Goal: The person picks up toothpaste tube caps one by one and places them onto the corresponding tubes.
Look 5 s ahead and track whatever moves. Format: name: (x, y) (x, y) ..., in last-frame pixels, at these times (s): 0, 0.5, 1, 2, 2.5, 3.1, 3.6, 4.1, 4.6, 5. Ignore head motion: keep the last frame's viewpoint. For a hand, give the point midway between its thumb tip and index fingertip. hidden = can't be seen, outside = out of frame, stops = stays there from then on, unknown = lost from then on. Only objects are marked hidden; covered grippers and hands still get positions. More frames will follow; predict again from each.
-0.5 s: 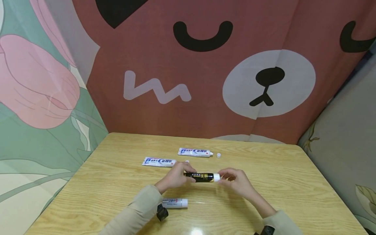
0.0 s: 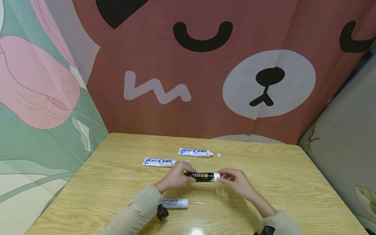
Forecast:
black and gold toothpaste tube: (197, 177) (197, 177) (197, 176) (198, 177) (198, 177) (198, 178) (198, 178) (197, 178) (194, 181) (192, 184)
wide white toothpaste cap: (217, 177) (217, 178) (217, 177) (217, 177) (218, 178) (217, 179) (218, 179) (217, 178) (212, 182) (212, 183)
left hand: (198, 177) (198, 177) (199, 177) (199, 177) (199, 178) (199, 178) (200, 179) (198, 179) (193, 182) (192, 183)
right hand: (219, 177) (220, 179) (220, 176) (220, 177) (219, 179) (219, 181) (220, 180) (219, 179) (214, 182) (213, 184)

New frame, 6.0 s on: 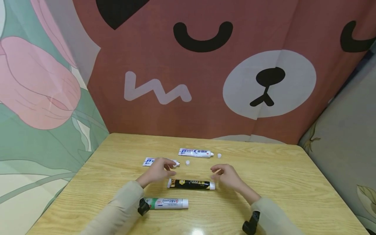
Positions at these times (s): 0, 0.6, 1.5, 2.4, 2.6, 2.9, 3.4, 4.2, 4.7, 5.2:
white and blue toothpaste tube: (152, 161) (152, 161) (152, 161) (167, 156) (167, 156) (166, 156) (166, 156) (164, 159) (167, 157) (167, 157)
left hand: (178, 170) (167, 161) (163, 159) (164, 162) (165, 163) (165, 164) (165, 164) (164, 163) (165, 161) (166, 159)
right hand: (212, 173) (204, 164) (192, 161) (188, 164) (188, 165) (188, 165) (189, 165) (191, 164) stops

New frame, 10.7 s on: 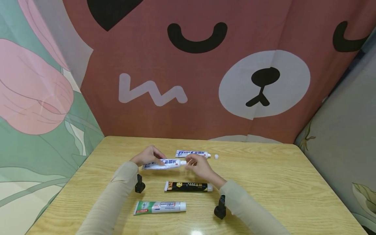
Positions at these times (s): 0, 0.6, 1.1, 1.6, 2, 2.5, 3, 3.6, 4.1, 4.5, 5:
white and blue toothpaste tube: (163, 164) (165, 163) (165, 164) (165, 164) (166, 163) (167, 164) (167, 163) (167, 164) (167, 164) (171, 166) (171, 166)
left hand: (167, 163) (168, 163) (168, 162) (169, 162) (169, 162) (170, 163) (170, 164) (170, 165) (170, 163) (172, 158) (181, 155)
right hand: (186, 164) (186, 164) (185, 164) (186, 164) (187, 164) (187, 164) (186, 165) (187, 167) (187, 166) (190, 165) (200, 164)

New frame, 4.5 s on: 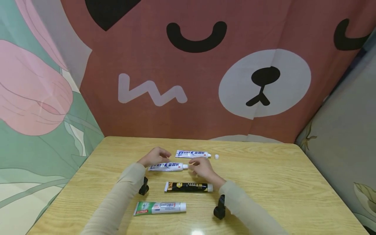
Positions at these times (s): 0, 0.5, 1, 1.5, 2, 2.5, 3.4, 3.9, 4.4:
left hand: (172, 158) (181, 155) (187, 151) (191, 149) (196, 148) (196, 150) stops
right hand: (190, 165) (200, 164) (208, 159) (214, 155) (218, 154) (218, 154) stops

